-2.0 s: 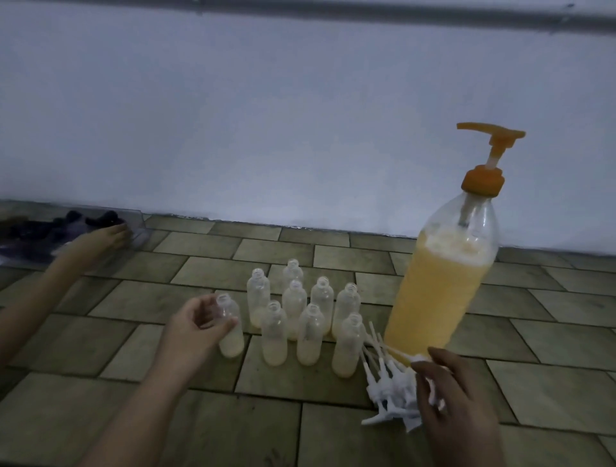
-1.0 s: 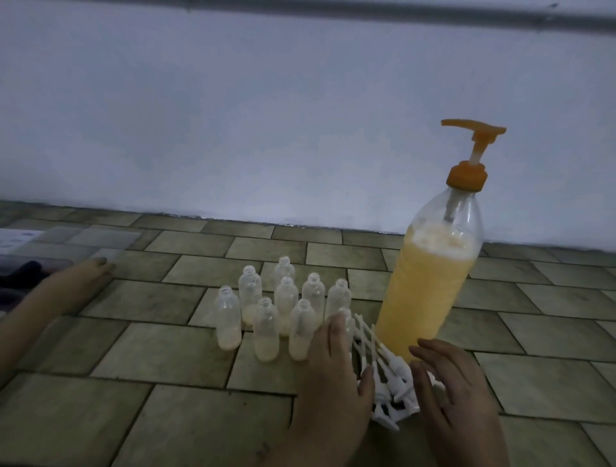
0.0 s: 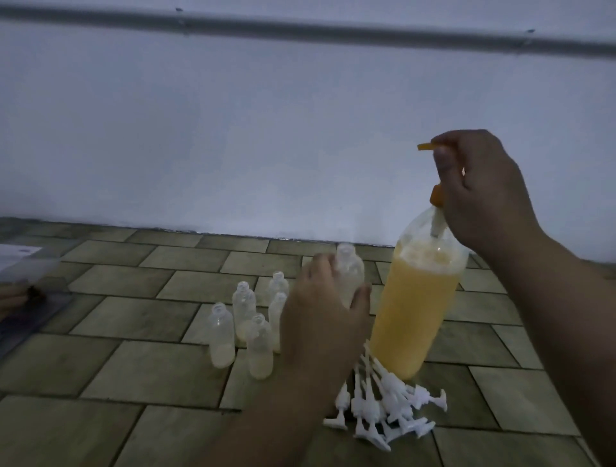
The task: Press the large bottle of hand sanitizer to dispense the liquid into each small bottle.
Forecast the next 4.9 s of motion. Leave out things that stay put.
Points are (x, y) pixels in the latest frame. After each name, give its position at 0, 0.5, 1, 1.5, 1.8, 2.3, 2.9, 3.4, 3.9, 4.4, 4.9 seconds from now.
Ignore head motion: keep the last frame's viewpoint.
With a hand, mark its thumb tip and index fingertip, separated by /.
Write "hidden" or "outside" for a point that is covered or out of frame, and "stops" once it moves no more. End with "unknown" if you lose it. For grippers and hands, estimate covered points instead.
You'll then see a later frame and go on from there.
small clear plastic bottle: (347, 274) (390, 183) (397, 174) (401, 186) (404, 175) (406, 174) (403, 177) (408, 175) (412, 174) (410, 170) (408, 184)
left hand: (372, 275)/(347, 254) (406, 195)/(382, 170) (413, 186)/(391, 152) (419, 199)/(399, 162) (420, 186)/(401, 150) (421, 184)/(404, 148) (419, 189)/(400, 152) (422, 187)/(406, 150) (422, 186)/(409, 150) (421, 184)/(410, 149) (419, 192)/(409, 162)
right hand: (444, 145)/(436, 138) (456, 150)/(438, 138) (457, 144)/(433, 140) (463, 162)/(432, 164) (476, 144)/(437, 149) (486, 138)/(444, 143) (476, 144)/(436, 152) (483, 145)/(443, 147) (481, 146)/(444, 146) (482, 139)/(444, 141) (478, 152)/(440, 155)

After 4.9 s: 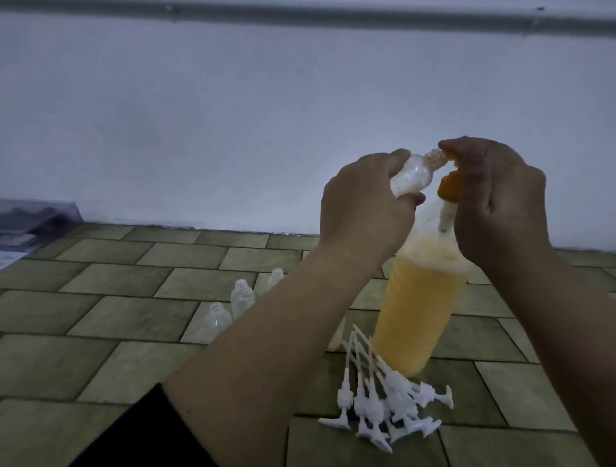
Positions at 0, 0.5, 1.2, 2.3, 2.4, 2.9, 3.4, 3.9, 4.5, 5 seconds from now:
small clear plastic bottle: (413, 175) (413, 178) (419, 173) (416, 177) (419, 164) (417, 172) (417, 178) (351, 288) (337, 325) (333, 349)
small clear plastic bottle: (301, 364) (301, 364) (301, 364) (301, 364) (301, 364) (301, 364) (301, 364) (301, 364) (301, 364) (291, 349)
left hand: (424, 184)/(413, 152) (419, 192)/(409, 152) (426, 187)/(414, 139) (423, 192)/(411, 144) (426, 182)/(414, 131) (424, 187)/(412, 137) (425, 189)/(417, 147) (371, 297)/(352, 268) (350, 338)/(342, 299) (315, 357)/(300, 319)
right hand: (490, 139)/(447, 143) (490, 146)/(443, 147) (501, 134)/(449, 141) (496, 138)/(445, 144) (507, 123)/(451, 136) (499, 128)/(443, 141) (480, 140)/(439, 153) (491, 112)/(469, 153) (486, 126)/(457, 142) (490, 126)/(463, 140)

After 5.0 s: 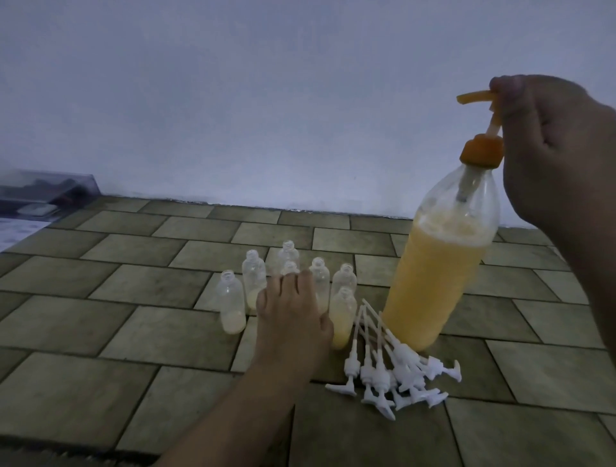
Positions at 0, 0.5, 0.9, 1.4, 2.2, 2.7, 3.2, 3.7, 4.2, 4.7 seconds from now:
small clear plastic bottle: (300, 308) (306, 306) (343, 170) (420, 137) (444, 122) (438, 146) stops
left hand: (324, 326)/(310, 289) (318, 335)/(315, 303) (377, 156)/(335, 129) (450, 138)/(420, 112) (465, 122)/(444, 95) (455, 157)/(434, 128) (456, 155)/(440, 125) (460, 152)/(443, 127) (463, 152)/(445, 120) (461, 155)/(442, 120)
right hand: (524, 76)/(492, 98) (521, 77)/(492, 88) (515, 90)/(495, 83) (507, 92)/(488, 82) (503, 95)/(490, 82) (500, 119)/(479, 110) (511, 114)/(481, 115) (504, 116)/(479, 112) (505, 118)/(480, 114) (512, 118)/(484, 111)

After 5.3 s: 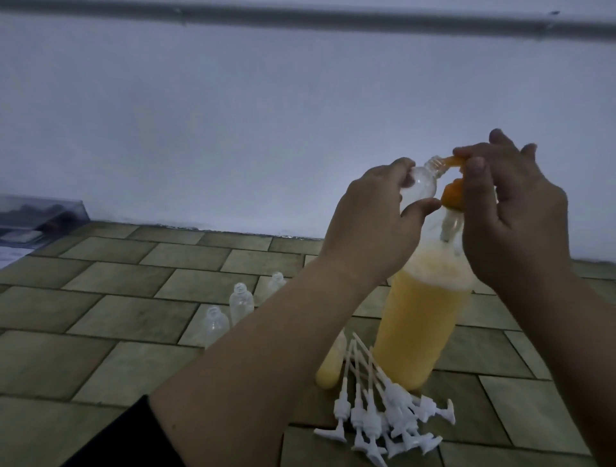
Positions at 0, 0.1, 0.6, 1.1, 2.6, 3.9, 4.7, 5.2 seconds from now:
small clear plastic bottle: (422, 183) (428, 170) (429, 167) (428, 173) (424, 183) (410, 183) (305, 360) (302, 350)
left hand: (441, 193)/(420, 155) (445, 183)/(423, 146) (445, 181)/(424, 142) (443, 187)/(424, 146) (442, 189)/(421, 149) (427, 186)/(406, 156) (320, 350)/(310, 324) (312, 342)/(305, 313)
right hand: (486, 156)/(458, 155) (494, 142)/(459, 153) (497, 145)/(464, 143) (502, 146)/(466, 149) (494, 147)/(457, 154) (508, 131)/(468, 142) (503, 141)/(468, 142) (493, 141)/(460, 139)

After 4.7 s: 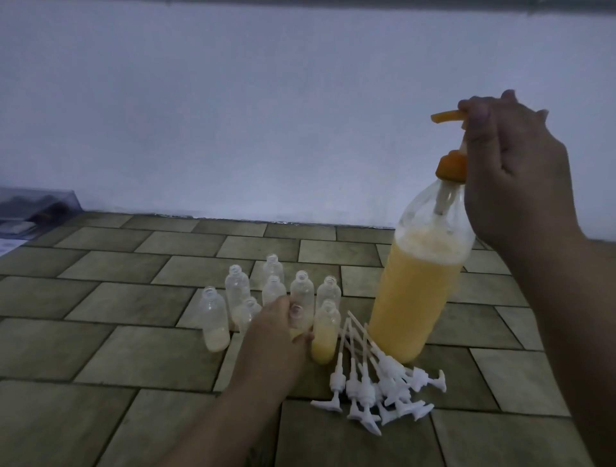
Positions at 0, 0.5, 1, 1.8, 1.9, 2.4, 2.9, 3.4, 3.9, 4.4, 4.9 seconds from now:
small clear plastic bottle: (296, 324) (294, 322) (295, 346) stops
small clear plastic bottle: (249, 312) (249, 312) (249, 312) (247, 319) (238, 285) (379, 143) (404, 137) (407, 145) (410, 142) (411, 145) (414, 148)
left hand: (314, 325)/(304, 300) (307, 319)/(300, 291) (270, 313)/(261, 286) (265, 316)/(244, 301) (265, 287)/(242, 271) (402, 163)/(368, 133) (426, 151)/(392, 114) (425, 154)/(400, 112) (424, 153)/(404, 109) (424, 158)/(406, 115) (426, 162)/(410, 124)
right hand: (489, 106)/(455, 111) (479, 107)/(448, 109) (483, 106)/(453, 106) (478, 112)/(454, 107) (476, 114)/(452, 106) (472, 116)/(450, 107) (461, 117)/(449, 106) (463, 119)/(445, 117) (466, 121)/(445, 119) (473, 121)/(444, 127) (474, 126)/(449, 126)

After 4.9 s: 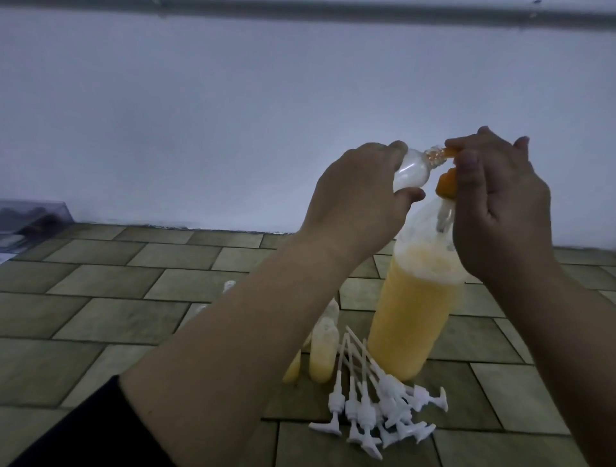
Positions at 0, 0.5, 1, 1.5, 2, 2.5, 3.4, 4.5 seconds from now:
right hand: (473, 147)/(447, 144) (471, 145)/(440, 148) (468, 148)/(440, 159) (462, 152)/(447, 141) (455, 159)/(443, 146) (484, 147)/(443, 153) (478, 157)/(453, 148) (472, 156)/(443, 153)

